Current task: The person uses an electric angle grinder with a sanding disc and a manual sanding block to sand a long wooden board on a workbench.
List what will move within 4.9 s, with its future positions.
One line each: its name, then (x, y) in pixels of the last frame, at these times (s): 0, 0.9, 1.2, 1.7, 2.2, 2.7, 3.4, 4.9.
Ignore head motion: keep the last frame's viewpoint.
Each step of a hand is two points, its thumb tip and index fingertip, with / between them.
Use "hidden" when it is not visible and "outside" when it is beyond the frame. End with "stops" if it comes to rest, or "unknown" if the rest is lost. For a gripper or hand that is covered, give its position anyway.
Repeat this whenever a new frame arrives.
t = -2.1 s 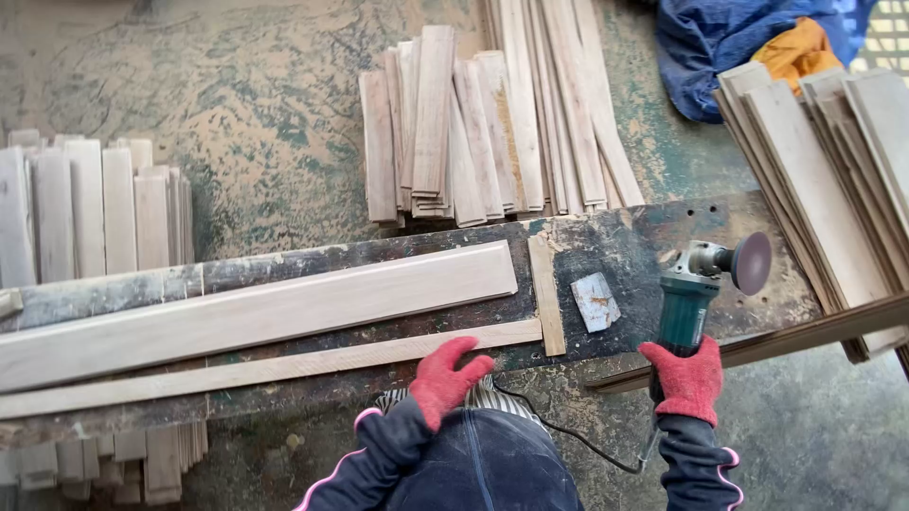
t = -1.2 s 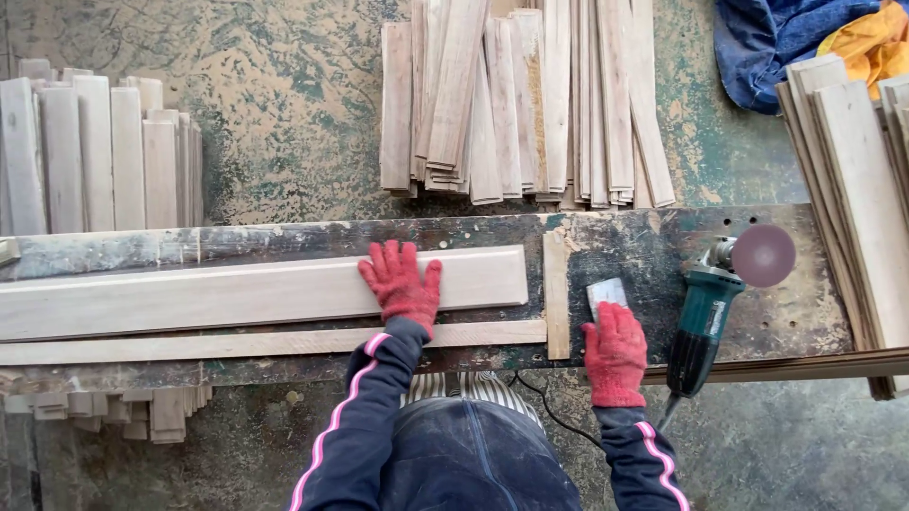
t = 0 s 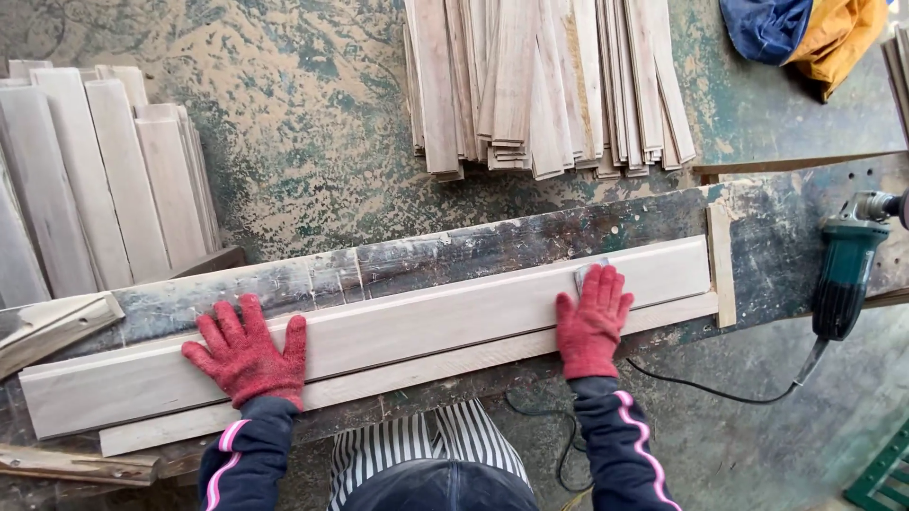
small gray sanding pad: (594, 280) (531, 286) (426, 317) (455, 288) (554, 282) (573, 292) (364, 343) (418, 309)
left hand: (301, 318)/(247, 295) (298, 321)/(246, 297) (295, 322)/(245, 301) (293, 321)/(243, 302) (291, 323)/(240, 302) (293, 324)/(244, 303) (290, 325)/(241, 303) (279, 329)/(233, 301)
right hand: (557, 291)/(596, 266) (491, 317)/(515, 275) (380, 382)/(398, 315) (418, 348)/(437, 287) (507, 323)/(537, 278) (524, 326)/(560, 286) (335, 427)/(340, 355) (382, 358)/(393, 311)

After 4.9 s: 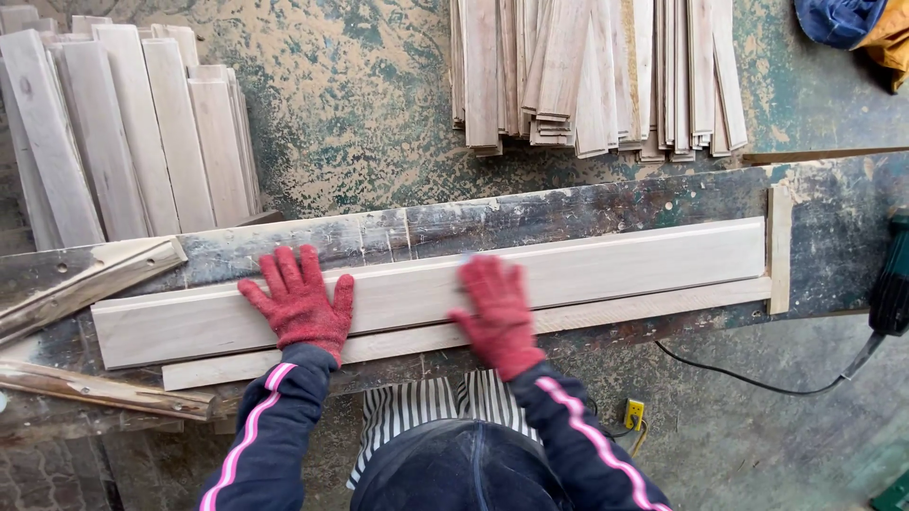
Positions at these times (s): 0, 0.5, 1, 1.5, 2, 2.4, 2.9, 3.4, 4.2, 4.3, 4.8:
small gray sanding pad: (479, 268) (397, 302) (403, 301) (373, 295) (381, 271) (447, 277) (472, 262) (686, 245) (504, 281) (587, 260) (514, 286)
long wide pale wooden board: (429, 292) (403, 284) (404, 278) (402, 276) (407, 276) (407, 281) (412, 287) (431, 284) (435, 284) (431, 283) (441, 287)
left hand: (349, 277)/(306, 247) (334, 279)/(314, 235) (331, 277)/(310, 234) (329, 275)/(308, 233) (334, 276)/(313, 234) (339, 279)/(317, 237) (344, 283)/(321, 240) (359, 259)/(318, 233) (378, 259)/(334, 229) stops
right hand: (446, 312)/(460, 266) (357, 341)/(374, 299) (365, 335)/(386, 295) (332, 339)/(352, 296) (341, 311)/(357, 270) (395, 307)/(423, 268) (428, 289)/(454, 254) (642, 250)/(678, 233) (479, 330)/(484, 281) (559, 283)/(578, 250) (494, 327)/(495, 281)

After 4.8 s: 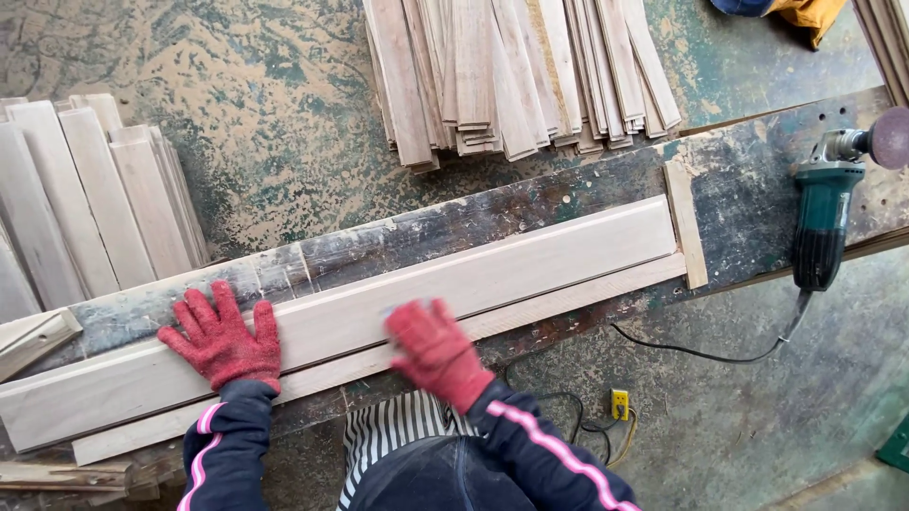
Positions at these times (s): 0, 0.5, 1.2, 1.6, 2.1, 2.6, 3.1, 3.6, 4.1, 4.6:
small gray sanding pad: (405, 314) (417, 311) (492, 285) (303, 328) (362, 322) (397, 293) (465, 281) (549, 263) (559, 278) (446, 312)
long wide pale wooden board: (341, 322) (332, 324) (315, 329) (295, 342) (284, 340) (292, 337) (299, 335) (312, 328) (297, 328) (295, 329)
left hand: (267, 305)/(216, 280) (264, 307)/(216, 285) (260, 304)/(212, 285) (251, 317)/(202, 295) (250, 314)/(200, 292) (252, 312)/(202, 292) (255, 310)/(206, 291) (256, 309)/(209, 289) (247, 307)/(202, 287) (241, 308)/(192, 287)
right hand: (387, 359)/(384, 311) (378, 361)/(390, 311) (476, 334)/(470, 294) (315, 393)/(291, 354) (375, 372)/(351, 344) (398, 358)/(382, 317) (444, 342)/(444, 295) (521, 283)/(544, 255) (510, 283)/(539, 255) (394, 338)/(413, 300)

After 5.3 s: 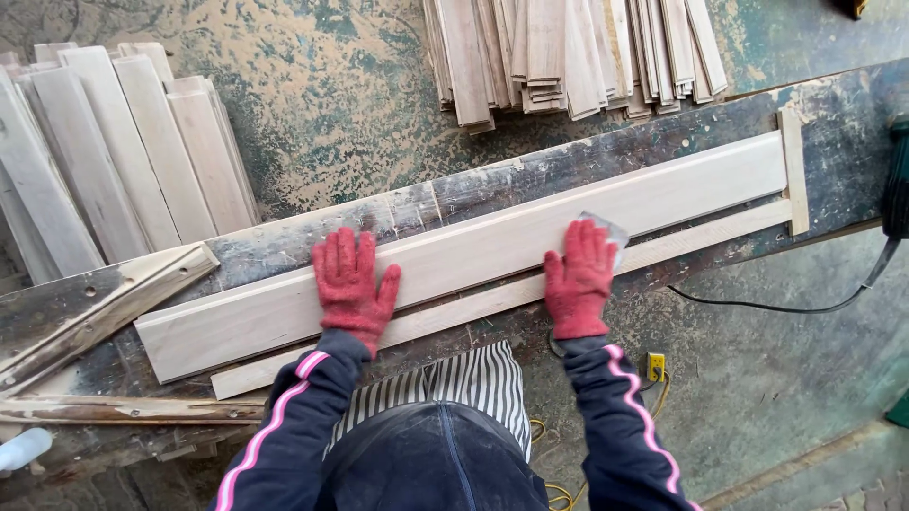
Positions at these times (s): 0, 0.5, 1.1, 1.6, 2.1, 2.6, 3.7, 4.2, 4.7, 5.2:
small gray sanding pad: (601, 240) (580, 251) (464, 286) (451, 278) (568, 229) (466, 281) (462, 282) (526, 252) (475, 279) (490, 253)
long wide pale wooden board: (459, 254) (449, 259) (443, 262) (438, 264) (439, 260) (440, 262) (441, 258) (442, 256) (437, 262) (448, 254)
left hand: (401, 270)/(371, 233) (387, 281)/(352, 238) stops
right hand: (547, 253)/(574, 222) (527, 269)/(547, 236) (411, 332)/(420, 289) (397, 327)/(405, 286) (554, 249)/(556, 231) (449, 293)/(457, 289) (453, 290)/(456, 294) (515, 257)/(521, 262) (463, 288)/(469, 298) (446, 279)/(467, 256)

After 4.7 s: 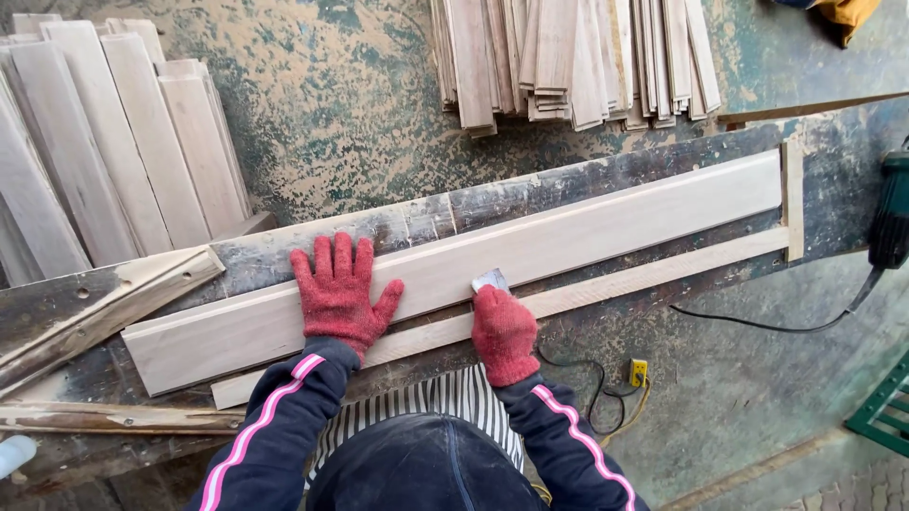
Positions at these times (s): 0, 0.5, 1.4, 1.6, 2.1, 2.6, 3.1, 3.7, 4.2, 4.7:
small gray sanding pad: (490, 285) (509, 260) (596, 247) (497, 273) (731, 198) (756, 164) (710, 173) (731, 192) (769, 179) (776, 182)
long wide pale wooden board: (454, 268) (466, 261) (470, 258) (471, 261) (480, 259) (503, 251) (500, 250) (504, 252) (500, 255) (495, 253)
left hand: (401, 284)/(368, 239) (401, 282)/(367, 238) (403, 279)/(372, 234) (405, 281)/(372, 235) (414, 254)/(374, 228) (470, 227)/(423, 205) (469, 225)/(423, 208) (472, 226)/(425, 207) (469, 228)/(419, 212) (465, 227)/(416, 214)
right hand: (477, 294)/(483, 304) (461, 286)/(484, 263) (565, 271)/(578, 244) (455, 319)/(470, 278) (686, 210)/(702, 192) (723, 189)/(742, 161) (682, 206)/(699, 174) (707, 225)/(714, 198) (743, 203)/(749, 185) (743, 213)/(753, 188)

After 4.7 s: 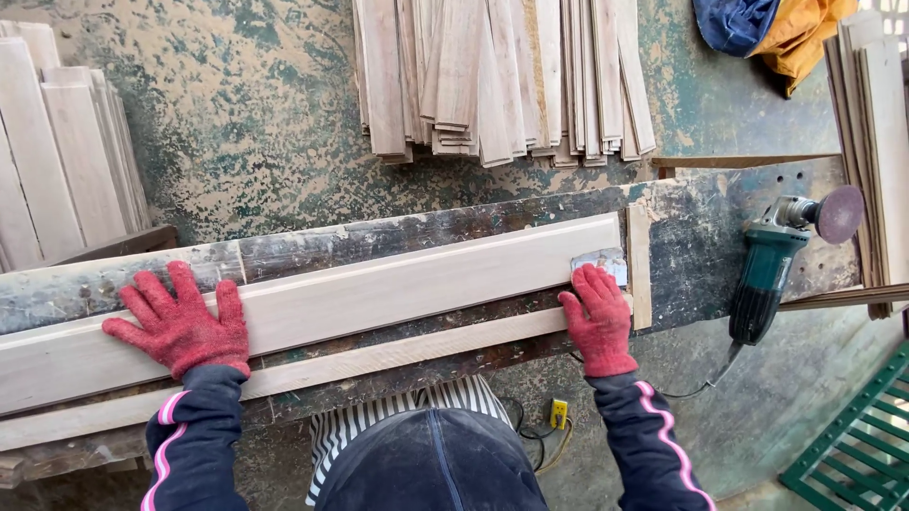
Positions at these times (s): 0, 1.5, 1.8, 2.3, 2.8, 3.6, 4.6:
small gray sanding pad: (598, 270) (471, 302) (579, 261) (537, 249) (587, 235) (339, 304) (535, 228)
right hand: (564, 298)/(573, 274) (467, 318)/(467, 295) (568, 259)/(579, 253) (524, 252)/(531, 244) (571, 237)/(585, 234) (341, 311)/(338, 292) (521, 235)/(525, 230)

